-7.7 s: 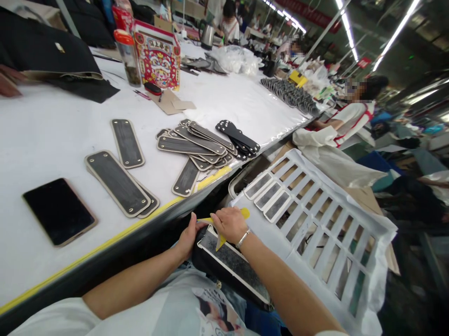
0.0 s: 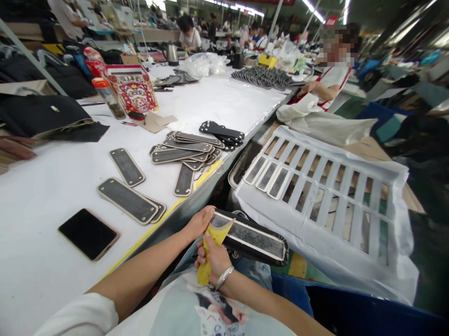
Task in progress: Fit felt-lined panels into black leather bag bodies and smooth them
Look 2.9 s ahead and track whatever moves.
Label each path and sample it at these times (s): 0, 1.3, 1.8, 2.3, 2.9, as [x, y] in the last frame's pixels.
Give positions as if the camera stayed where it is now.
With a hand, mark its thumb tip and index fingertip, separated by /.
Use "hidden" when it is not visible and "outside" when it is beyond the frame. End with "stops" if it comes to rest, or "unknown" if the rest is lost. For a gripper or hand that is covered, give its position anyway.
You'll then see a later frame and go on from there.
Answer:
yellow plastic scraper: [210, 248] [212, 252] [220, 198] [207, 206] [220, 196]
left hand: [211, 209]/[217, 209] [208, 223]/[209, 210] [204, 223]/[208, 211] [204, 221]/[208, 213] [203, 219]/[208, 211]
right hand: [207, 228]/[201, 244] [209, 234]/[202, 251] [212, 194]/[211, 207] [197, 200]/[200, 209] [212, 189]/[213, 199]

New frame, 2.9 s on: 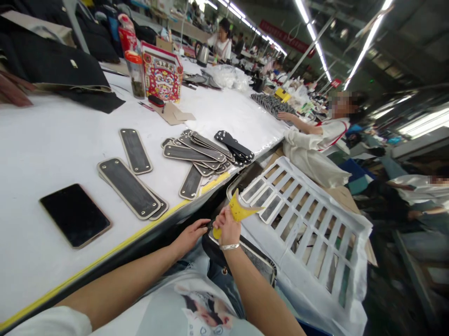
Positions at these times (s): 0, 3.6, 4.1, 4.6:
yellow plastic scraper: [234, 212] hidden [26, 201] [26, 201]
black leather bag body: [246, 257] [239, 248] [239, 248] [237, 254]
black studded felt-lined panel: [128, 189] [128, 189] [131, 180] [179, 191]
left hand: [208, 228]/[213, 220] [100, 181]/[92, 166] [114, 179]/[116, 179] [135, 186]/[132, 179]

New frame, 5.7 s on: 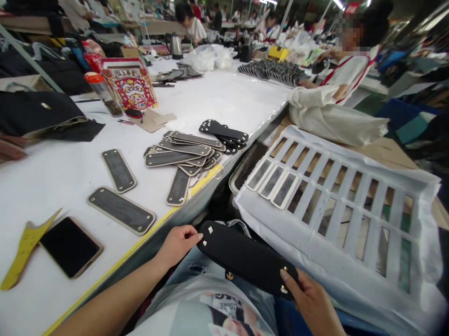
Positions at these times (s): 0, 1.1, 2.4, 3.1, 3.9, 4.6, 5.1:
black leather bag body: [242, 279] [240, 275] [239, 278] [239, 279] [241, 280] [233, 279] [248, 287]
black studded felt-lined panel: [247, 258] [244, 256] [241, 255] [243, 257] [250, 261] [242, 257] [238, 254]
left hand: [202, 234]/[196, 243] [200, 234]/[194, 240] [197, 235]/[193, 235] [213, 263]/[217, 243] [213, 260]/[213, 243] [215, 264]/[222, 242] [253, 278]/[256, 266]
right hand: [282, 271]/[279, 277] [276, 271]/[275, 272] [273, 270]/[278, 283] [281, 271]/[288, 288] [291, 273]/[297, 291] [287, 273]/[293, 290] [289, 276]/[297, 294]

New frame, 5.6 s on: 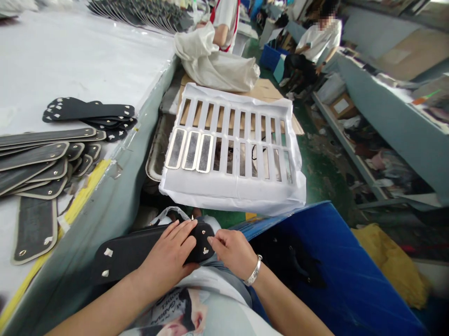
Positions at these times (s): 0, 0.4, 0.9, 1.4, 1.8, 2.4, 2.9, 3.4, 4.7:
black leather bag body: [144, 233] [147, 233] [144, 239] [144, 240] [134, 283] [141, 272] [142, 233] [180, 266] [131, 277]
black studded felt-lined panel: [154, 250] [157, 250] [159, 253] [159, 254] [158, 254] [158, 248] [159, 248] [159, 249] [144, 251]
left hand: [196, 259]/[195, 247] [194, 257]/[205, 235] [193, 260]/[205, 235] [196, 259]/[206, 235] [199, 258]/[206, 232] [199, 254]/[206, 224] [200, 252]/[208, 212] [180, 264]/[189, 219] [92, 292]/[98, 237]
right hand: [210, 239]/[217, 253] [209, 239]/[216, 249] [218, 232]/[223, 247] [213, 242]/[221, 253] [212, 238]/[217, 235] [208, 235]/[208, 226] [207, 233]/[202, 221] [204, 237]/[201, 223] [132, 269]/[135, 232]

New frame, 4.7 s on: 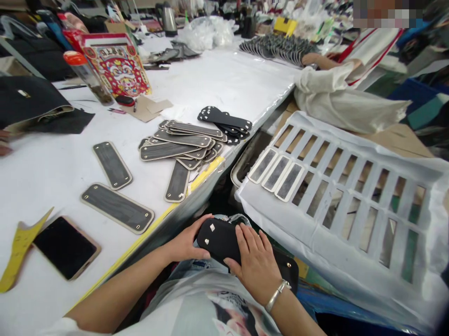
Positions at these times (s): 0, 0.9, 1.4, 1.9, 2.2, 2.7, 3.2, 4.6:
black leather bag body: [228, 264] [228, 267] [231, 274] [255, 278] [236, 276] [242, 279] [243, 278] [233, 263]
black studded felt-lined panel: [242, 250] [240, 253] [242, 254] [243, 253] [236, 252] [243, 255] [247, 257] [229, 244]
left hand: [209, 257]/[212, 216] [206, 233]/[211, 218] [206, 233]/[213, 219] [207, 230]/[210, 220] [208, 237]/[208, 221] [218, 241]/[212, 223] [216, 241]/[208, 223] [202, 238]/[203, 219]
right hand: [226, 257]/[235, 228] [223, 270]/[238, 230] [228, 283]/[239, 239] [201, 266]/[214, 226] [266, 266]/[272, 240] [301, 277]/[291, 258] [302, 303]/[292, 258] [210, 241]/[215, 219]

